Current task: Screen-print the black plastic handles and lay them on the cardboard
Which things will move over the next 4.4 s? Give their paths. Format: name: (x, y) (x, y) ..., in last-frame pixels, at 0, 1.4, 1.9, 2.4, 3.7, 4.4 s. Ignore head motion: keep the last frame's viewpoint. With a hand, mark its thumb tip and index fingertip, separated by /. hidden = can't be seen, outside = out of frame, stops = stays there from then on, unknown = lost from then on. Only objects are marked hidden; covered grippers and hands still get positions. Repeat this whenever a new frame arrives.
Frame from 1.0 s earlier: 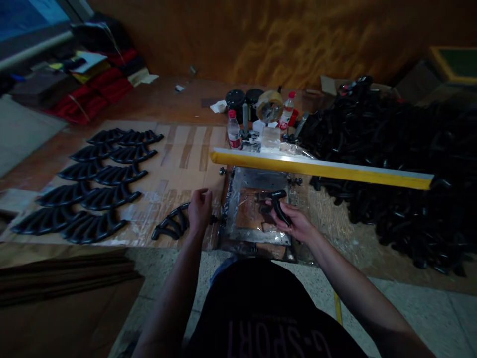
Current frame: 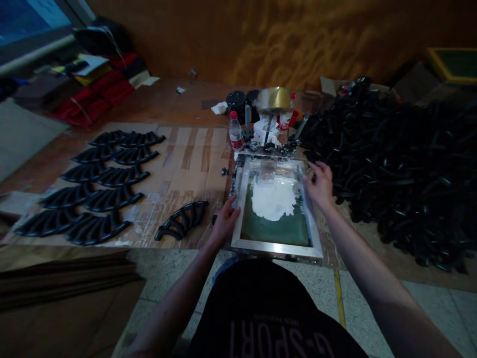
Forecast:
aluminium screen-printing frame with green mesh: (276, 209) (291, 190) (296, 157) stops
bunch of nested black plastic handles: (188, 216) (188, 216) (188, 216) (175, 219) (167, 203) (167, 184)
black plastic handle: hidden hidden (258, 205) (152, 251) (150, 216) (154, 192)
left hand: (239, 207)/(237, 197) (228, 169)/(242, 174) (262, 211)/(266, 214) (165, 240)/(178, 247) (181, 219)/(177, 211) (179, 197)/(179, 194)
right hand: (304, 178)/(304, 167) (323, 154)/(320, 152) (267, 208)/(268, 208) (199, 221)/(197, 218) (187, 222)/(185, 214) (191, 194)/(191, 195)

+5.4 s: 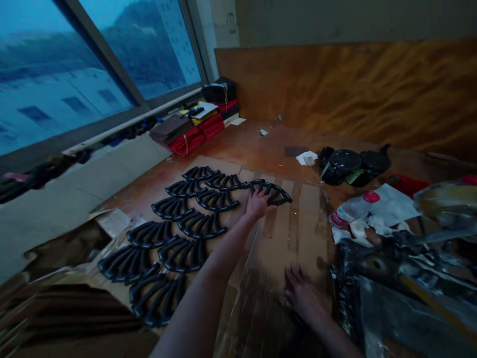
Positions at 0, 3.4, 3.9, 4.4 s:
bunch of nested black plastic handles: (268, 191) (276, 184) stops
right hand: (292, 293)/(285, 270) outside outside outside

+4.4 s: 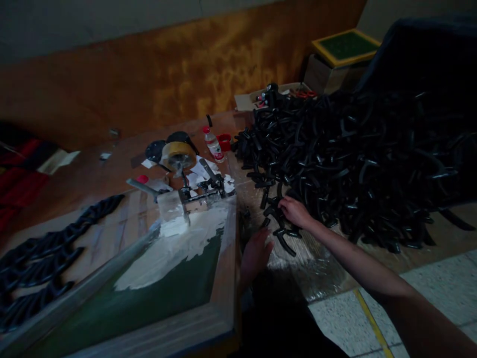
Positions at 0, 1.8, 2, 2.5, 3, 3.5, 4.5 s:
white wiping cloth: (228, 183) hidden (227, 183) (264, 164) (312, 198) (323, 208) (318, 215)
left hand: (271, 242)/(272, 232) (274, 236)/(281, 230) (270, 234)/(278, 227) (272, 230)/(274, 226) (272, 235)/(272, 229) (294, 251)/(290, 246) (277, 210)/(283, 206)

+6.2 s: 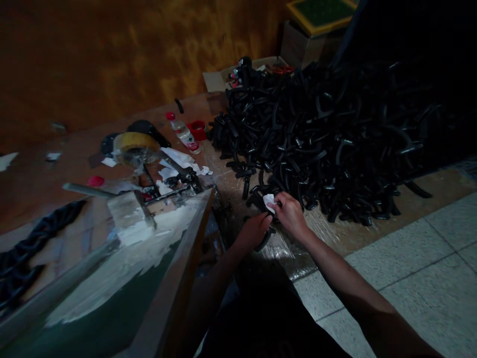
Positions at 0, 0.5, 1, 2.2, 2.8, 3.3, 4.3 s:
aluminium screen-printing frame with green mesh: (113, 286) (113, 286) (113, 286) (113, 286) (113, 286) (113, 286) (152, 317)
white wiping cloth: (270, 203) (266, 204) (270, 198) (203, 175) (203, 175) hidden hidden
black plastic handle: (265, 239) (264, 239) (264, 239) hidden hidden (125, 315) (125, 315)
black plastic handle: hidden hidden hidden hidden (256, 189) (208, 260) hidden
right hand: (269, 203)/(273, 207) (268, 204)/(271, 207) (273, 199)/(274, 201) (235, 169)/(229, 167) (261, 194)/(258, 188) (211, 259)/(207, 252) (217, 228)/(217, 221)

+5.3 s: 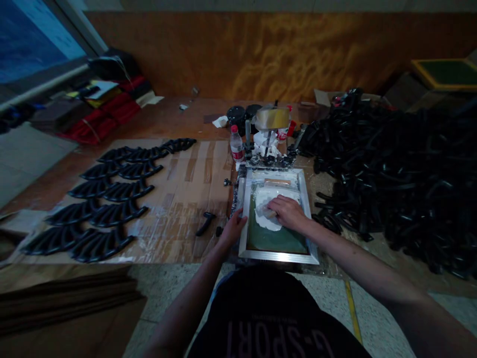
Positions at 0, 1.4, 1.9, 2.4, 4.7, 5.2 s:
aluminium screen-printing frame with green mesh: (277, 215) (299, 173) (299, 173) (289, 211) (304, 173) (304, 173)
ink-covered squeegee: (273, 207) (272, 152) stops
black plastic handle: hidden (189, 211) (200, 227) stops
black plastic handle: hidden (327, 208) (289, 210) hidden (186, 221) (192, 230)
black plastic handle: hidden hidden hidden hidden (326, 207) (270, 213)
left hand: (247, 218)/(244, 210) (205, 217)/(199, 221) (210, 200)/(211, 206) (236, 197)/(245, 198) (204, 218)/(206, 228) (208, 198)/(202, 207)
right hand: (277, 216)/(271, 216) (312, 217)/(316, 214) (295, 213)/(288, 205) unknown

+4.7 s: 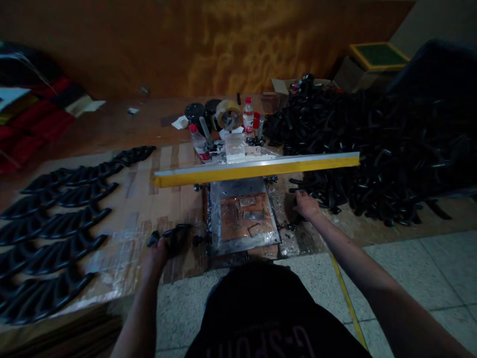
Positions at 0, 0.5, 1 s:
aluminium screen-printing frame with green mesh: (250, 166) (250, 166) (253, 209)
black plastic handle: (154, 240) (161, 248) (149, 249)
black plastic handle: (297, 192) (245, 210) hidden
left hand: (175, 232)/(180, 241) (173, 210)/(169, 221) (200, 207)/(214, 204)
right hand: (294, 207)/(292, 198) (253, 209)/(245, 207) unknown

